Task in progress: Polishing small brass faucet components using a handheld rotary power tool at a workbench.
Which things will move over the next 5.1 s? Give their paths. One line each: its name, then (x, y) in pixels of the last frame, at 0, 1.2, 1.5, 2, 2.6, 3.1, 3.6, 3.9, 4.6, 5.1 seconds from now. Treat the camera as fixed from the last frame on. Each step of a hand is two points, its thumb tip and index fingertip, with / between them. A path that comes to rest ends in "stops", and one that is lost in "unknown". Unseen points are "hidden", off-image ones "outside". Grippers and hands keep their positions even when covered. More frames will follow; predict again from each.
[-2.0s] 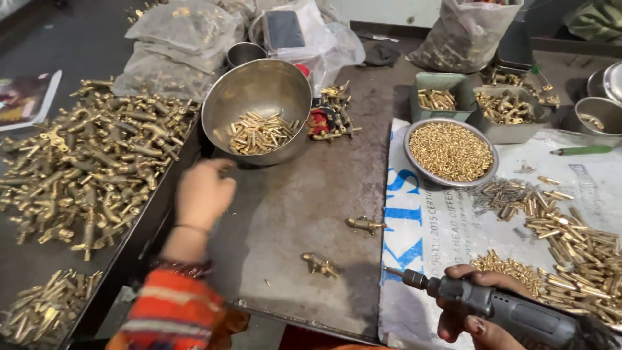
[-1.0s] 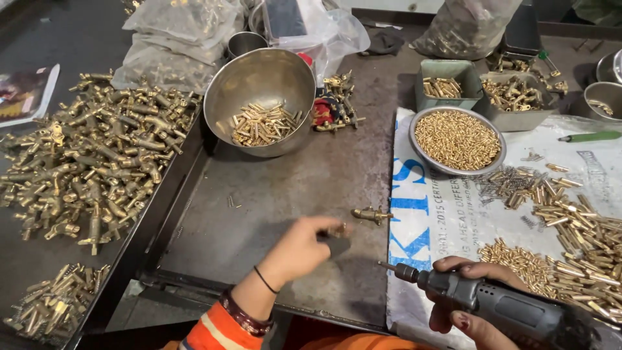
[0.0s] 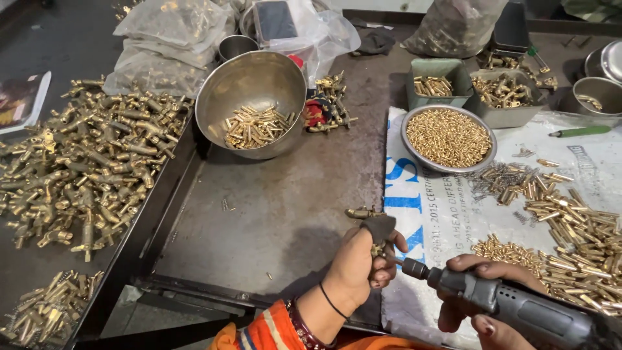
grey handheld rotary tool: (510, 303) (524, 308) (505, 308) (514, 308) (529, 314) (543, 320) outside outside outside (516, 312)
brass faucet valve body: (379, 250) (240, 154) hidden hidden hidden hidden hidden hidden hidden hidden
brass faucet valve body: (361, 213) (361, 213) (350, 203) (343, 225) (398, 258) (395, 253) (399, 261) (403, 274) (347, 243) hidden
left hand: (382, 218)/(399, 246) (245, 163)/(265, 142) (359, 233)/(379, 212) (352, 209)/(361, 209) (401, 231)/(413, 255) (392, 219)/(420, 248) (414, 234)/(433, 266) (425, 254)/(436, 284) (346, 224)/(365, 234) (270, 193)/(291, 177)
right hand: (478, 314)/(483, 267) (489, 318)/(493, 275) (468, 321)/(477, 275) (475, 320)/(484, 274) (490, 323)/(495, 276) (504, 336)/(502, 281) outside/(494, 323) outside outside/(488, 339) (472, 322)/(475, 282)

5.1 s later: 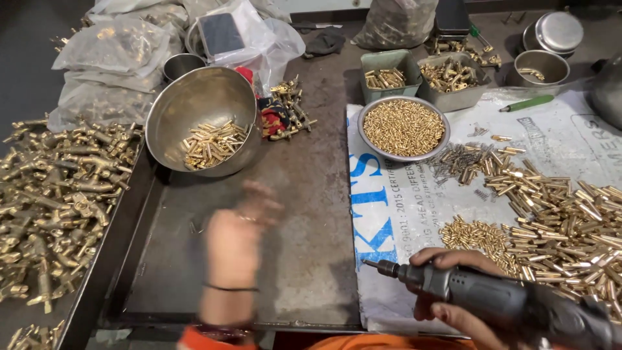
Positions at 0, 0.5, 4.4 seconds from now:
grey handheld rotary tool: (476, 291) (484, 264) (500, 259)
left hand: (232, 210)/(252, 190) (424, 271)/(436, 242) (425, 165)/(440, 163)
right hand: (438, 307)/(437, 268) (465, 268)/(453, 267) (617, 194)/(617, 179)

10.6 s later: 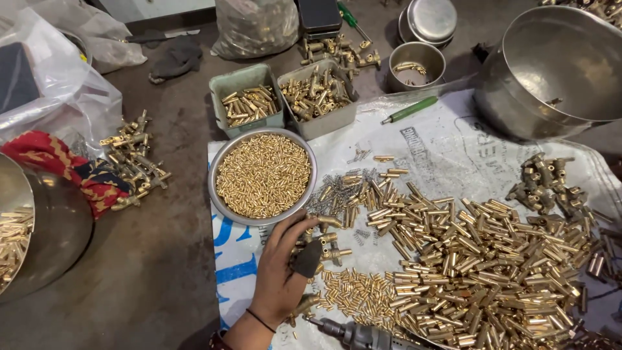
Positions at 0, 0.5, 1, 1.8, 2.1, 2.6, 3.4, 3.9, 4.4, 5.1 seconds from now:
grey handheld rotary tool: (374, 338) (374, 338) (374, 338) (374, 338) outside outside outside outside outside outside
brass faucet valve body: (305, 305) (305, 305) (305, 305) (305, 305) (305, 305) (305, 305) (287, 300) (233, 345) outside outside
left hand: (316, 249)/(315, 220) (313, 254)/(313, 224) (305, 252)/(311, 222) (263, 267)/(278, 240) outside outside (258, 338)/(258, 323) (203, 339)/outside outside outside

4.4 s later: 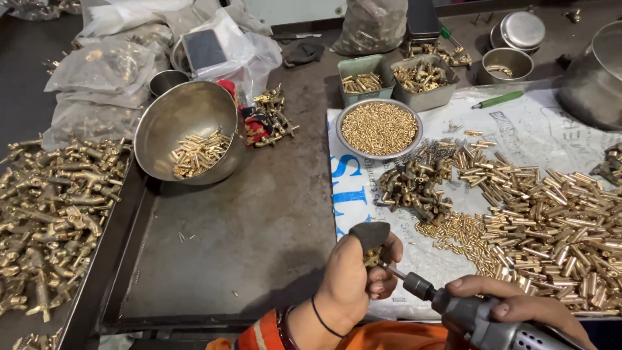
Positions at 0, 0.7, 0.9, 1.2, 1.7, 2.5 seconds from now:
grey handheld rotary tool: (505, 333) (511, 336) (473, 329) (432, 326) (424, 298) (424, 298)
brass faucet valve body: (373, 258) (369, 253) (362, 245) (352, 233) (339, 218) (353, 235)
left hand: (377, 224)/(394, 259) (364, 220)/(387, 239) (366, 223)/(374, 215) (372, 209)/(377, 207) (332, 189)/(351, 201) (344, 197)/(362, 199)
right hand: (530, 332)/(493, 307) (529, 335)/(499, 313) (458, 325)/(438, 303) (440, 315)/(405, 286) (376, 219)/(374, 210) (357, 232)/(359, 224)

